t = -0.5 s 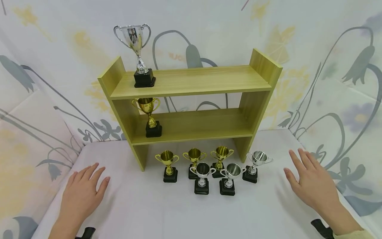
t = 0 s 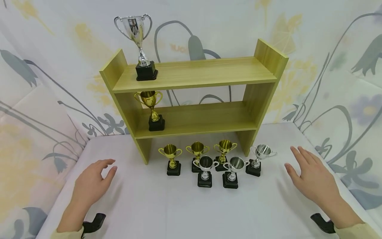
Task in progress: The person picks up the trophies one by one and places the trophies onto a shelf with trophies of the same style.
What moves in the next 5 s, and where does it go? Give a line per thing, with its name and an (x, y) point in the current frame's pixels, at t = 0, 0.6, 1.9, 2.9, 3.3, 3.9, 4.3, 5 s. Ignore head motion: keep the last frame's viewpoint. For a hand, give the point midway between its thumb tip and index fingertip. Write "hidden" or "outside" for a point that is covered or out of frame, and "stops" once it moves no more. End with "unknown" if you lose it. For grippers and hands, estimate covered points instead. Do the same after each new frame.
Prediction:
left hand: (118, 164) (125, 146) (135, 127) stops
right hand: (289, 155) (283, 156) (278, 155) (266, 159) (264, 161) (262, 160) (261, 160) (259, 160)

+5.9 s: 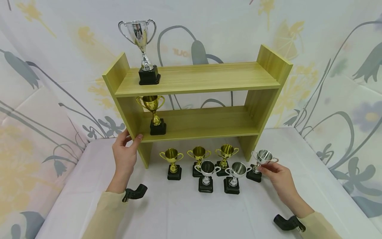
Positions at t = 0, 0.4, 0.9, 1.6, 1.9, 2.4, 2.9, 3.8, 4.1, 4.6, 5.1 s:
small silver trophy with black base: (260, 165) (260, 165) (262, 164) (264, 163) (266, 163) (268, 160) (271, 157) (275, 153) (277, 151) (279, 146) (279, 142)
right hand: (260, 165) (260, 165) (262, 165) (264, 163) (266, 163) (268, 161) (270, 159) (274, 155) (275, 154) (278, 150) (278, 147)

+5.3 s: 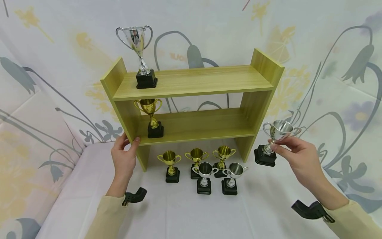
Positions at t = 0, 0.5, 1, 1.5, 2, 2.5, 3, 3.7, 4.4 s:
small silver trophy with black base: (273, 141) (270, 137) (265, 134) (259, 128) (258, 122) (255, 116) (250, 112) (242, 106) (225, 93)
right hand: (272, 146) (269, 142) (265, 138) (260, 133) (258, 128) (255, 122) (251, 118) (242, 111) (226, 100)

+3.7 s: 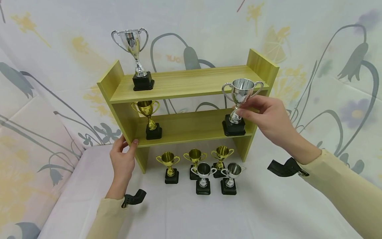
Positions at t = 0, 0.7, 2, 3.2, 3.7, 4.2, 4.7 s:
small silver trophy with black base: (238, 106) (221, 93) (204, 64) (186, 54) (184, 53) (179, 53) (171, 57)
right hand: (239, 111) (223, 100) (204, 72) (187, 58) (185, 55) (180, 53) (171, 58)

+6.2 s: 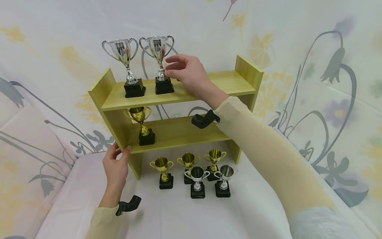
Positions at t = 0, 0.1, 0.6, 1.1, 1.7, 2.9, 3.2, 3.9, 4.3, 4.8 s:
right hand: (168, 67) (170, 67) (183, 69) (191, 74) (204, 83) (224, 126) (228, 135) (230, 150) (229, 158) (229, 167)

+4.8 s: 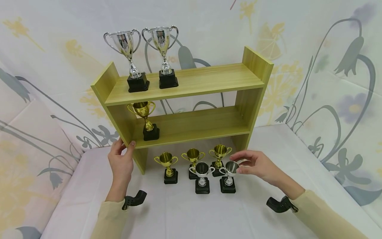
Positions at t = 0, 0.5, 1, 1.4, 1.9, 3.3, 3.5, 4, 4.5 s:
right hand: (235, 164) (235, 168) (231, 174) stops

